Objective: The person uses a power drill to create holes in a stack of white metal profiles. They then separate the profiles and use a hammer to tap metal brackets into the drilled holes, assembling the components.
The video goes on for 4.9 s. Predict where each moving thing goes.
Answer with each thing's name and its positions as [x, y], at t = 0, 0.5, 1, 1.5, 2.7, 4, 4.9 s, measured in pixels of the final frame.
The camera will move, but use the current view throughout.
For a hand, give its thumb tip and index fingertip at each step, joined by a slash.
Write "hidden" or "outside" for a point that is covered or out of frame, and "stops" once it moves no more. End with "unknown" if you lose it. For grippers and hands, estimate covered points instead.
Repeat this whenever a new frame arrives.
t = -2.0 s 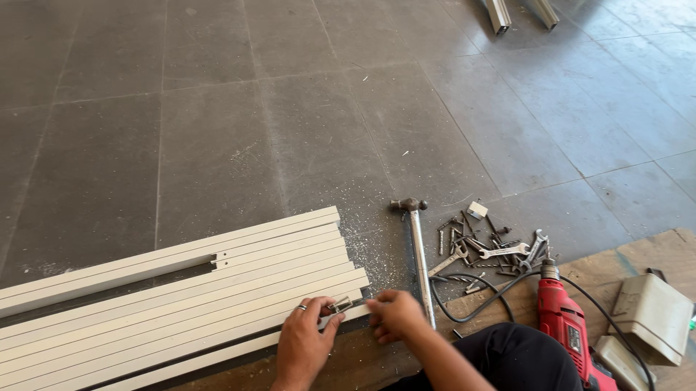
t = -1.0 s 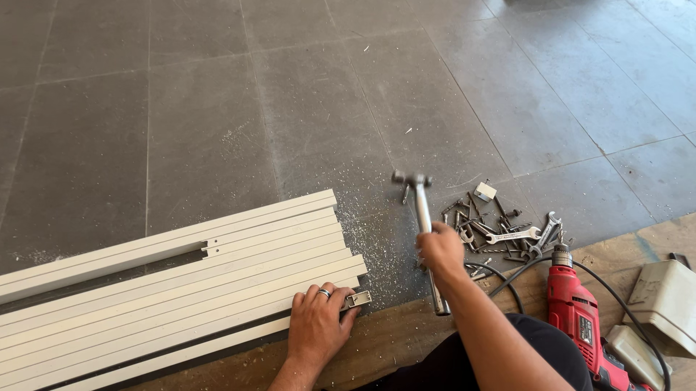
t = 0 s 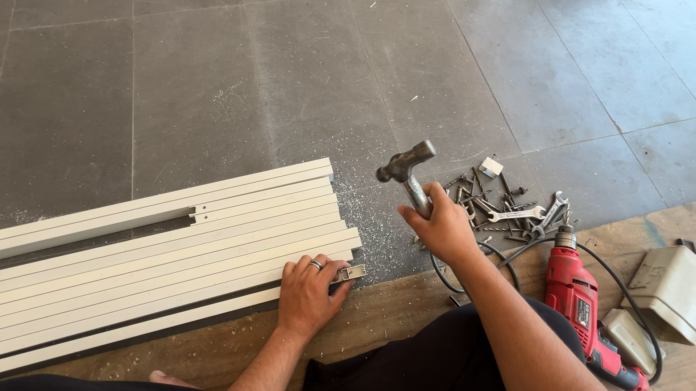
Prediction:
ball-peen hammer: [413, 187] [392, 207] [390, 245] [379, 216] [382, 206] [370, 239] [391, 197]
small metal bracket: [349, 273] [350, 271] [351, 271] [349, 271] [336, 256] [339, 256] [340, 245]
left hand: [351, 284]/[341, 267] [351, 283]/[341, 266] [352, 283]/[342, 267] [351, 284]/[342, 267] [339, 269]/[329, 253] [340, 270]/[332, 253] [341, 256]/[333, 242]
right hand: [400, 210]/[419, 206] [396, 226]/[406, 220] [398, 262]/[410, 262] [385, 237]/[400, 240] [382, 217]/[399, 228] [376, 258]/[398, 257] [392, 212]/[407, 215]

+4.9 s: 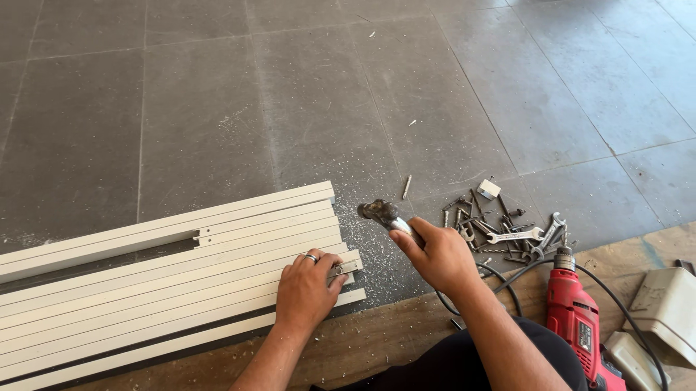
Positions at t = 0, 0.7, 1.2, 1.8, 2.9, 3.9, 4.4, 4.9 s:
ball-peen hammer: [394, 222] [392, 223] [391, 223] [391, 223] [377, 254] [392, 217] stops
small metal bracket: [343, 267] [345, 259] [345, 260] [346, 259] [352, 263] [342, 247] [343, 255] [341, 256]
left hand: [344, 278]/[335, 264] [349, 277]/[341, 265] [350, 278]/[340, 266] [351, 278]/[341, 265] [352, 280]/[343, 269] [340, 257]/[331, 246] [342, 262]/[334, 248] [341, 265]/[334, 253]
right hand: [394, 235]/[409, 237] [390, 236]/[410, 243] [388, 236]/[408, 243] [387, 236]/[406, 239] [386, 270]/[409, 271] [392, 229]/[412, 242] stops

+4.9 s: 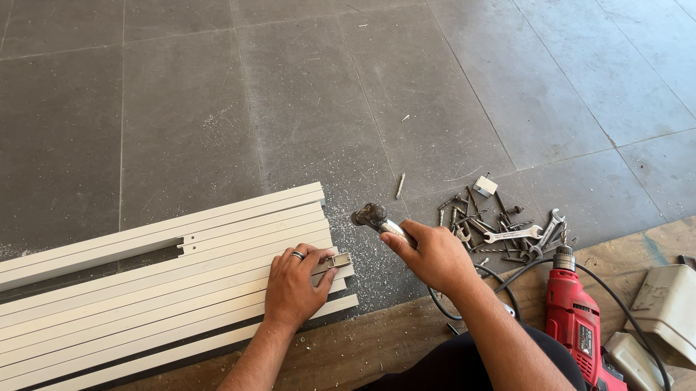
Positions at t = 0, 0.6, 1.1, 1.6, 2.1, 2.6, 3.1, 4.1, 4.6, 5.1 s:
ball-peen hammer: [385, 225] [383, 227] [381, 228] [380, 230] [377, 241] [380, 234] [383, 227] [379, 229] stops
small metal bracket: [335, 262] [336, 262] [336, 262] [336, 261] [336, 260] [334, 259] [300, 243] [324, 256] stops
left hand: [335, 271]/[328, 258] [335, 272]/[329, 258] [334, 271]/[328, 258] [334, 272]/[329, 257] [336, 272]/[331, 256] [332, 267]/[325, 254] [304, 255]/[292, 242] [322, 266]/[314, 253] stops
right hand: [384, 237]/[405, 246] [381, 240]/[403, 249] [379, 241]/[401, 245] [378, 243]/[399, 245] [374, 264]/[393, 264] [378, 245]/[394, 248] [383, 239]/[402, 249] [378, 241]/[398, 253] stops

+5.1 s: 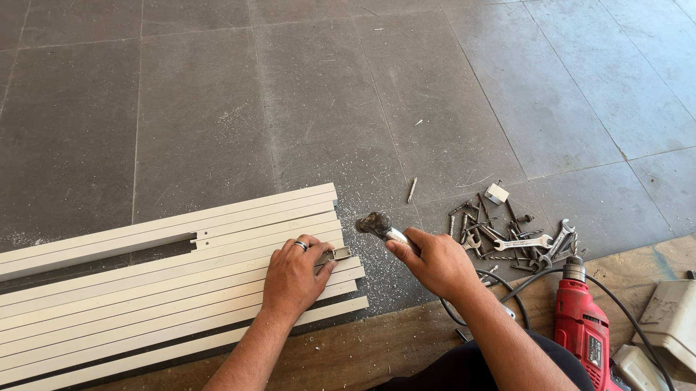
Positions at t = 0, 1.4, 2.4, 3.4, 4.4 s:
small metal bracket: [336, 254] [327, 238] [332, 243] [331, 262] [329, 261]
bunch of white metal profiles: [181, 315] [181, 315] [181, 315] [181, 315] [175, 328]
left hand: [333, 267]/[326, 252] [325, 246]/[318, 234] [327, 255]/[321, 240] [328, 268]/[318, 253] [324, 272]/[315, 258]

